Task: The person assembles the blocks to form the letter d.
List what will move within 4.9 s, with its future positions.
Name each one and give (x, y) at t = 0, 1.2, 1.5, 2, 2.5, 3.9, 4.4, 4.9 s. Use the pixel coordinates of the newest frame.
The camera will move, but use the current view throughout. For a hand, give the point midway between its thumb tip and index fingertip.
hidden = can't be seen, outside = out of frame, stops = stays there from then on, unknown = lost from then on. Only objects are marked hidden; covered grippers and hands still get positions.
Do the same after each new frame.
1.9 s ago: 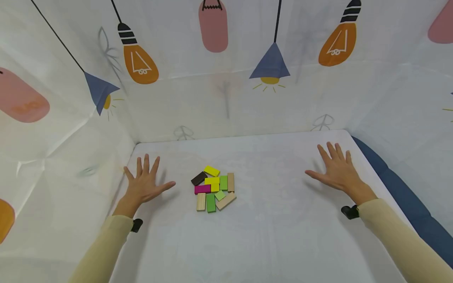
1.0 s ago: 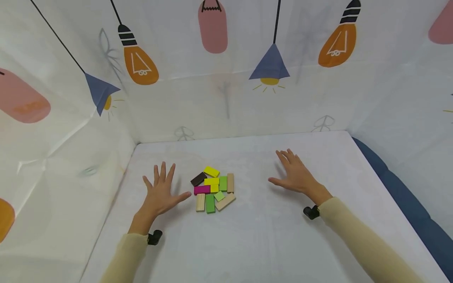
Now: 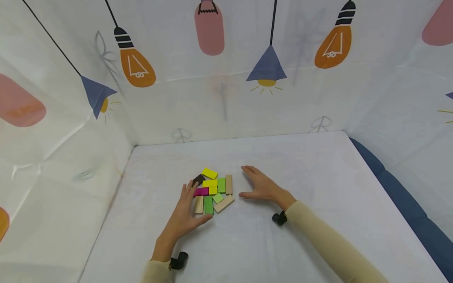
plain wooden block: (229, 185) (229, 185) (232, 185) (245, 184) (246, 185) (251, 180) (261, 173) (266, 169)
plain wooden block: (224, 204) (224, 204) (224, 204) (226, 206) (226, 207) (232, 202) (247, 198) (259, 200)
left hand: (205, 202) (212, 208) (217, 210) (225, 212) (228, 207) (235, 205) (252, 200) (263, 203)
right hand: (241, 182) (230, 187) (233, 187) (246, 186) (248, 186) (254, 181) (265, 175) (270, 172)

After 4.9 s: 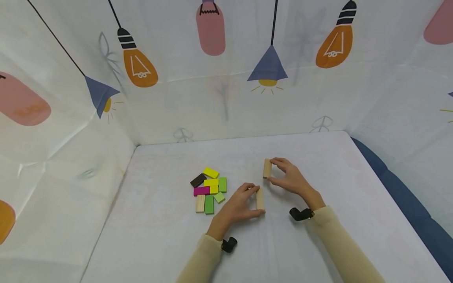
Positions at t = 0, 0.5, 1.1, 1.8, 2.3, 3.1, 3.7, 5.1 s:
right hand: (271, 171) (274, 172) (270, 175) (269, 178) (268, 178) (269, 183) (268, 187) (268, 187)

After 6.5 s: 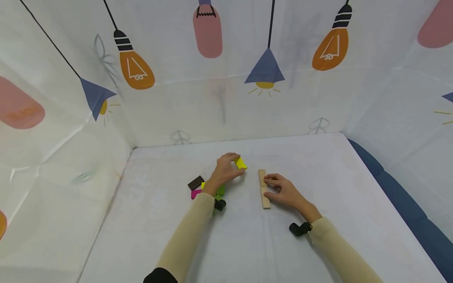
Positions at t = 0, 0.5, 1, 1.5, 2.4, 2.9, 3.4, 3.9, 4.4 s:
yellow block: (241, 164) (255, 163) (259, 161) stops
left hand: (243, 164) (258, 163) (262, 162) (263, 163) (258, 163) (244, 163) (227, 177) (224, 185) (223, 187)

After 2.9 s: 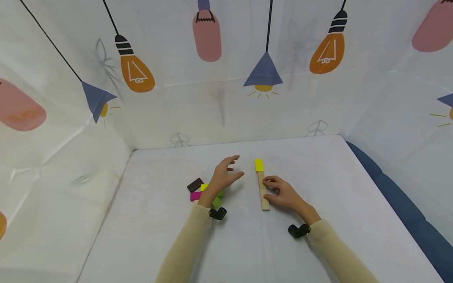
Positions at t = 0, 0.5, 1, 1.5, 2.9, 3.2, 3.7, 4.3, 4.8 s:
light green block: (222, 193) (222, 193) (222, 193) (220, 187) (231, 171) (236, 170) (240, 160) (249, 149) (255, 150)
left hand: (242, 165) (226, 178) (223, 187) (222, 189) (233, 173) (238, 172) (241, 162) (251, 150) (257, 150)

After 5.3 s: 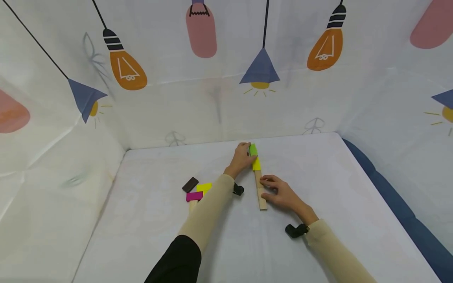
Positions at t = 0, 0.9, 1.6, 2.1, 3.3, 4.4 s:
left hand: (255, 150) (252, 152) (254, 153) (244, 155) (213, 182) (189, 184)

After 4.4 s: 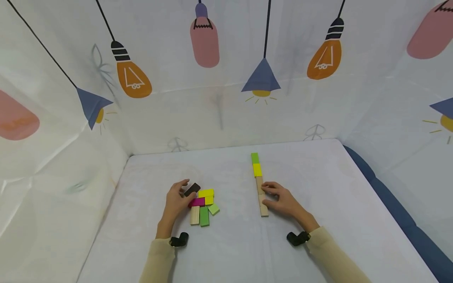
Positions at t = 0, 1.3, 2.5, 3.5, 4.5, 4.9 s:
dark brown block: (192, 189) (192, 190) (206, 181) (218, 182) (229, 182) (232, 181)
left hand: (191, 189) (192, 192) (207, 182) (219, 183) (230, 183) (233, 182)

